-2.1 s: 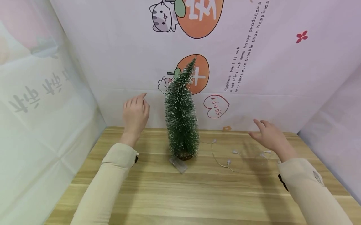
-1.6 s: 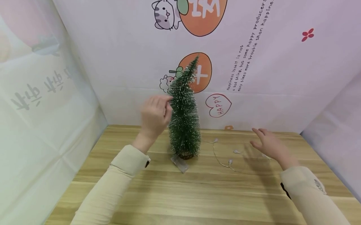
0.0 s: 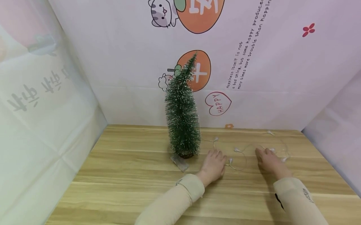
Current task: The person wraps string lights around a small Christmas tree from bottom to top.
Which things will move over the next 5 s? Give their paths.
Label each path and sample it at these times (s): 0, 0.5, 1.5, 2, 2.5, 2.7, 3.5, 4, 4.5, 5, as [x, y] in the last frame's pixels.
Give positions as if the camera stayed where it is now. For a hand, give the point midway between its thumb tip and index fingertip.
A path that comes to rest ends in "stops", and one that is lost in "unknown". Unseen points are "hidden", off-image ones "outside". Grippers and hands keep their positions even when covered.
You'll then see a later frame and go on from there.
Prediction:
string lights with clear bulbs and battery box: [237, 151] [238, 150] [236, 151] [239, 154] [240, 142] [240, 134] [237, 125] [236, 121] [232, 117] [231, 114]
left hand: [229, 164] [230, 170] [228, 165] [229, 162] [222, 156] [222, 159] [226, 144] [228, 127] [232, 123] [233, 120]
right hand: [262, 156] [264, 158] [247, 155] [252, 159] [253, 142] [252, 131] [252, 113] [251, 110] [247, 110] [246, 112]

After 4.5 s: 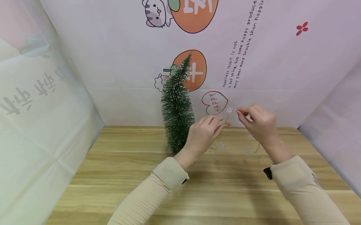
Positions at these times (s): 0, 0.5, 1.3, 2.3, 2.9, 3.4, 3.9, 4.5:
string lights with clear bulbs and battery box: [228, 116] [227, 113] [228, 118] [221, 115] [215, 114] [209, 110] [201, 102] [199, 99]
left hand: [228, 122] [229, 119] [223, 115] [204, 115] [193, 113] [179, 111] [165, 105] [157, 106]
right hand: [243, 109] [241, 111] [248, 111] [266, 104] [269, 99] [274, 94] [292, 85] [309, 77]

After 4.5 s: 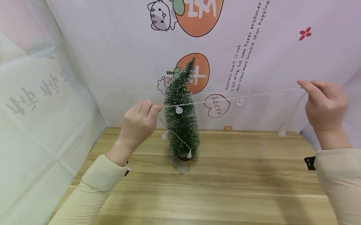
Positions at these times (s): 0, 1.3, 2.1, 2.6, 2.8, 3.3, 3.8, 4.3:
string lights with clear bulbs and battery box: [202, 102] [201, 97] [198, 85] [197, 83] [197, 79] [196, 76] [197, 74] [195, 67]
left hand: [161, 108] [165, 109] [158, 102] [154, 98] [155, 93] [149, 91] [143, 91] [138, 89]
right hand: [313, 81] [313, 58] [301, 46] [296, 40] [294, 38] [295, 37] [304, 33] [321, 15]

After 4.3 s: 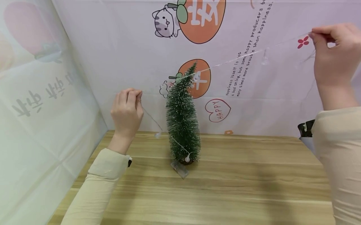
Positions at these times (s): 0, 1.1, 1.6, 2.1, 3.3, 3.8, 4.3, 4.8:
string lights with clear bulbs and battery box: [197, 72] [200, 65] [203, 60] [205, 59] [204, 71] [205, 80] [207, 87] [211, 94]
left hand: [142, 93] [150, 89] [157, 82] [162, 79] [157, 86] [158, 93] [161, 100] [158, 105]

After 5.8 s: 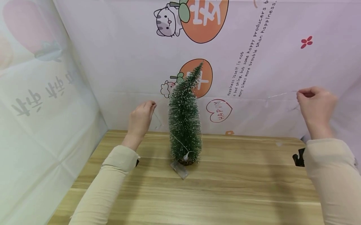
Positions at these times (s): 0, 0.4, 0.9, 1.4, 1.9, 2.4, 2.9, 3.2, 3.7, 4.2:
string lights with clear bulbs and battery box: [216, 103] [216, 104] [218, 106] [217, 108] [222, 105] [220, 108] [220, 106] [220, 101] [218, 102] [219, 94]
left hand: [159, 105] [161, 103] [164, 102] [164, 100] [167, 101] [170, 100] [169, 100] [170, 99] [169, 98] [167, 97]
right hand: [305, 91] [306, 95] [307, 102] [304, 102] [312, 99] [303, 100] [306, 89] [309, 79] [295, 81] [307, 83]

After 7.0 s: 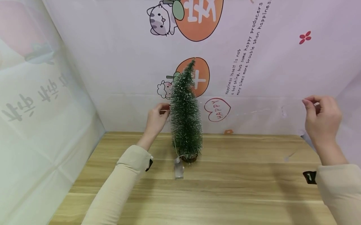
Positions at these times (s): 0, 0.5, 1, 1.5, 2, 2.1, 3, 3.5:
string lights with clear bulbs and battery box: [222, 115] [222, 124] [218, 130] [211, 134] [208, 134] [208, 134] [211, 131] [210, 132]
left hand: [173, 108] [169, 107] [167, 104] [179, 107] [193, 113] [196, 115] [218, 126] [215, 126]
right hand: [311, 99] [300, 97] [281, 99] [257, 104] [240, 112] [238, 113] [226, 119] [225, 122]

